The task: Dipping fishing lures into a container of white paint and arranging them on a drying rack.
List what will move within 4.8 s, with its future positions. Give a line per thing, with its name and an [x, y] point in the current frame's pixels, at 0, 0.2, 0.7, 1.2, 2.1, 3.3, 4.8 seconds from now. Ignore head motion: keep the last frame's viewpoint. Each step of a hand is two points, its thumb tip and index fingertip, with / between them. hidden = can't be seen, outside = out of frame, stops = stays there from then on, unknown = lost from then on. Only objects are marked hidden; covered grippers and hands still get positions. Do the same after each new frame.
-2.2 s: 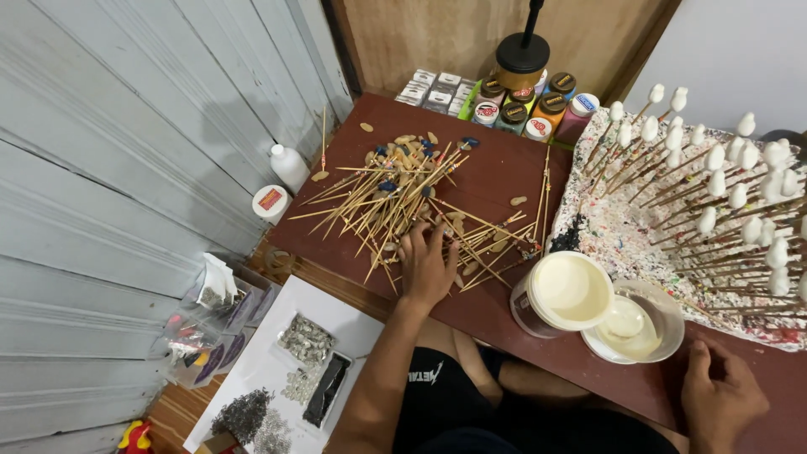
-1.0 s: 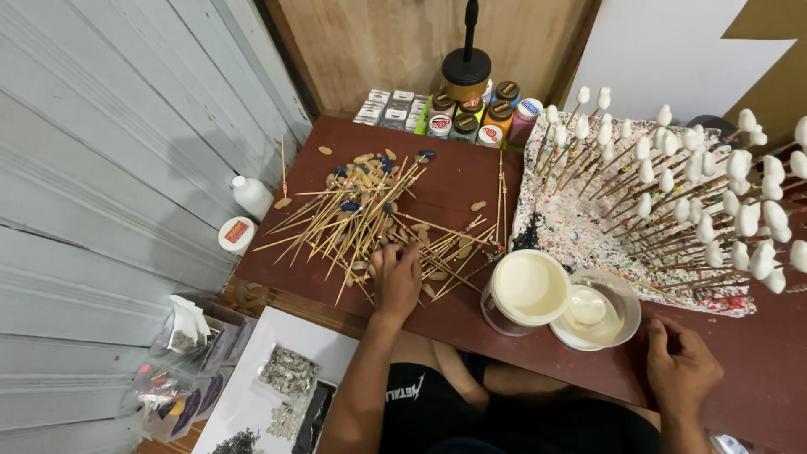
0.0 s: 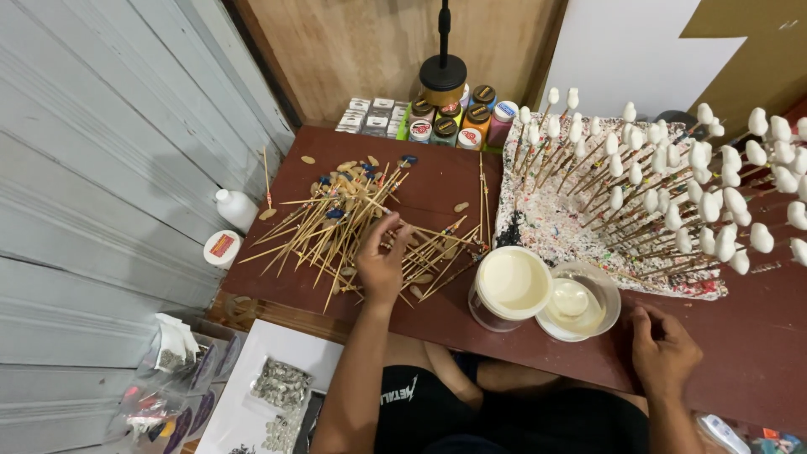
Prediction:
skewer with tan lure, coated white: [426, 231] [425, 221] [503, 239] [584, 274] [610, 296] [638, 299] [601, 332]
left hand: [407, 231]/[396, 217] [399, 225]/[393, 216] [482, 231]/[474, 222] [477, 239]/[474, 229] [513, 272]/[516, 260] [505, 273]/[508, 258] [488, 310]/[483, 269]
right hand: [644, 310]/[643, 303] [655, 311]/[656, 304] [559, 290]/[575, 262] [614, 298]/[598, 285] [642, 306]/[628, 297] [673, 304]/[657, 299] [623, 359]/[614, 347]

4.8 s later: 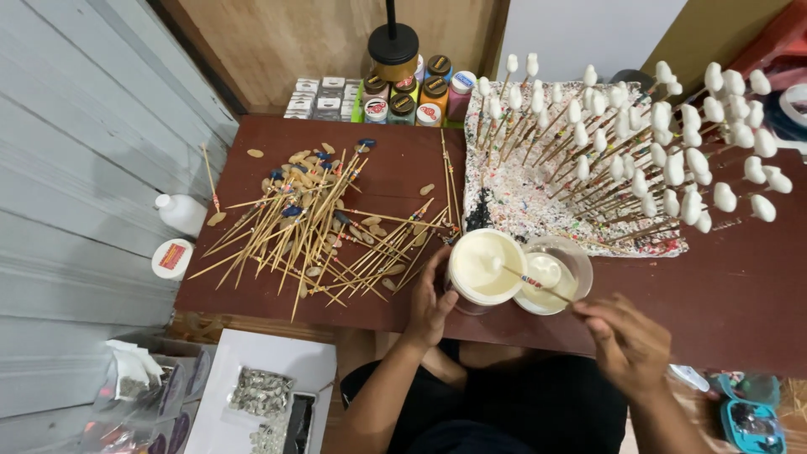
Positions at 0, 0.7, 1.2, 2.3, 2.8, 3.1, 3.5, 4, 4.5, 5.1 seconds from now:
left hand: [454, 293]/[447, 249] [451, 291]/[444, 249] [440, 273]/[461, 245] stops
right hand: [590, 324]/[581, 313] [593, 329]/[567, 319] [580, 332]/[573, 321] [561, 304]/[543, 280] [570, 304]/[552, 283] [560, 309]/[539, 284] [558, 308]/[538, 284] [573, 299]/[556, 282] [582, 298]/[564, 284] [560, 303]/[543, 278]

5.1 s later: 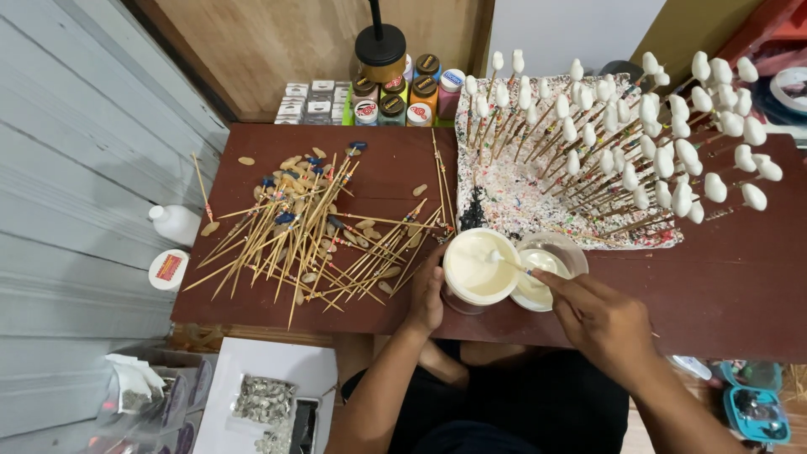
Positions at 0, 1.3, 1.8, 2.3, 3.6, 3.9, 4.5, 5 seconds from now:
skewer with tan lure, coated white: [557, 288] [610, 286] [595, 285] [610, 284] [599, 287] [603, 287] [628, 312] [625, 304]
left hand: [437, 268]/[459, 244] [433, 273]/[456, 249] [437, 267]/[462, 242] [438, 267]/[461, 242] [439, 271]/[462, 247] [437, 273]/[459, 250] [427, 235]/[449, 221] [463, 244]/[469, 213]
right hand: [558, 295]/[540, 272] [602, 291]/[596, 284] [595, 285]/[582, 273] [615, 288]/[604, 280] [593, 288]/[583, 285] [598, 286]/[589, 287] [623, 311]/[624, 310] [625, 313]/[622, 300]

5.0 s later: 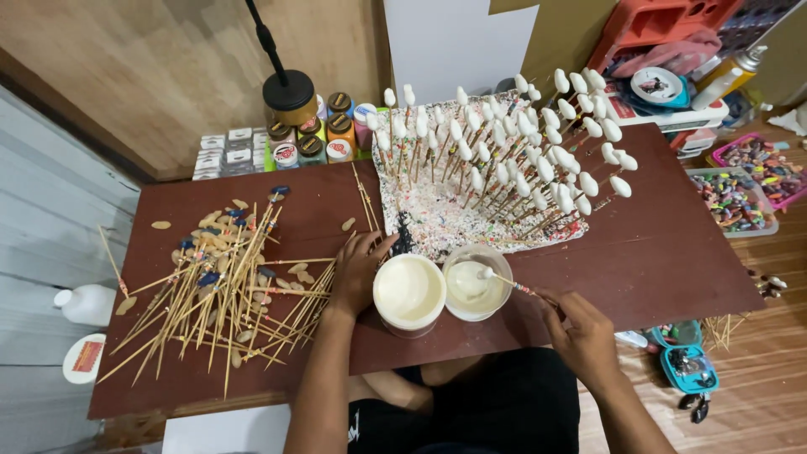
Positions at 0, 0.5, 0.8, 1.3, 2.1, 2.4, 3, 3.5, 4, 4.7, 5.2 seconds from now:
skewer with tan lure, coated white: [540, 296] [530, 298] [527, 300] [528, 302] [532, 296] [535, 295] [547, 295] [546, 210] [531, 207] [524, 204] [523, 207]
paint-speckled foam drying rack with lures: [477, 177] [477, 177] [477, 176] [471, 173] [465, 166] stops
left hand: [393, 267]/[394, 236] [399, 268]/[397, 238] [398, 265]/[396, 236] [404, 259]/[397, 235] [406, 261]/[399, 230] [386, 260]/[378, 236] [391, 255]/[379, 234] [409, 247]/[398, 220] stops
right hand: [542, 305]/[537, 293] [529, 307]/[526, 296] [529, 308]/[523, 297] [526, 309]/[522, 298] [533, 305]/[530, 293] [538, 302]/[536, 294] [554, 305]/[551, 295] [534, 216]/[537, 216] [521, 208]/[527, 209] stops

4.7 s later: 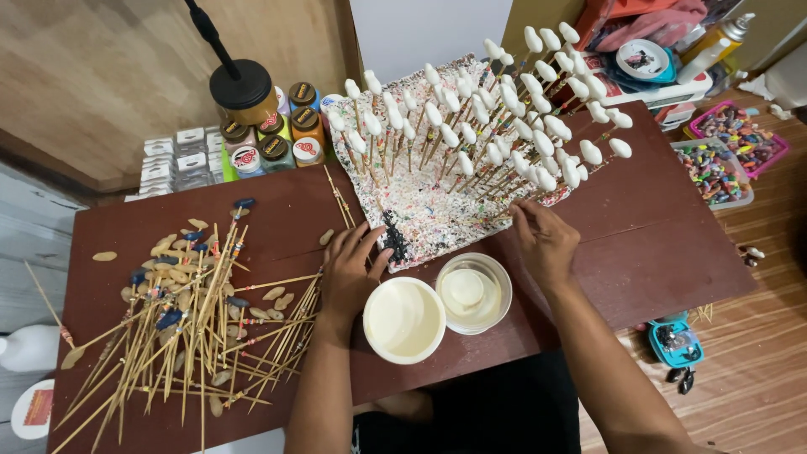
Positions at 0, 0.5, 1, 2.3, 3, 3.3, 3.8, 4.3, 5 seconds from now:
skewer with dark blue lure, coated white: [272, 314] [272, 314] [272, 314] [272, 314] [272, 314] [272, 314] [272, 314] [258, 309] [331, 302]
left hand: [392, 253]/[382, 228] [392, 253]/[383, 228] [393, 254]/[384, 228] [314, 325]/[302, 305] [319, 326]/[317, 312] [300, 331]/[297, 317] [230, 345]/[220, 324] [227, 324]/[217, 308] [297, 318]/[245, 256]
right hand: [510, 205]/[516, 204] [510, 208]/[515, 208] [510, 211]/[514, 208] [515, 259]/[513, 251] [515, 255]/[514, 249] [515, 254]/[513, 248] [512, 256]/[510, 248] [512, 256]/[511, 249] [444, 320]/[441, 310]

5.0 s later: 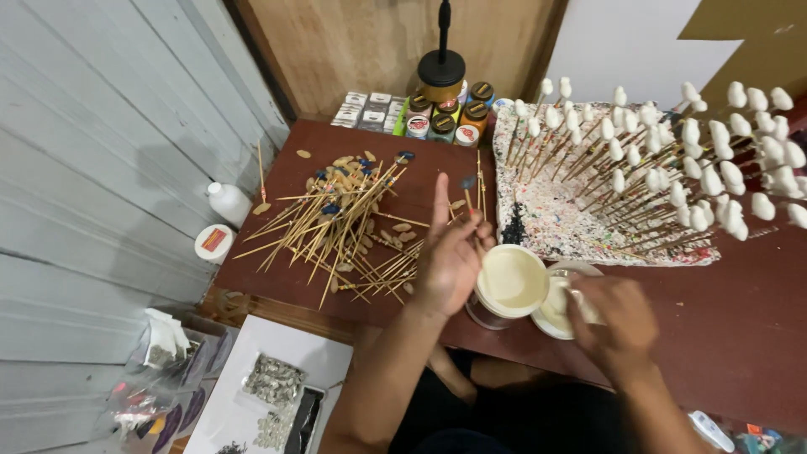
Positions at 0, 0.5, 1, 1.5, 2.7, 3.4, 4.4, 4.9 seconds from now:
skewer with dark blue lure, coated white: [479, 240] [538, 261] [561, 279] [566, 288] [549, 294] [567, 305] [568, 329] [569, 324]
left hand: [472, 224]/[441, 175] [498, 246]/[492, 203] [505, 259]/[506, 242] [513, 276]/[511, 259] [467, 274]/[493, 265] stops
right hand: [570, 294]/[573, 282] [565, 305]/[566, 289] [596, 298]/[584, 285] [608, 303]/[595, 293] [537, 283]/[543, 298] [584, 306]/[572, 307] [583, 342]/[574, 339] [567, 331]/[557, 305]

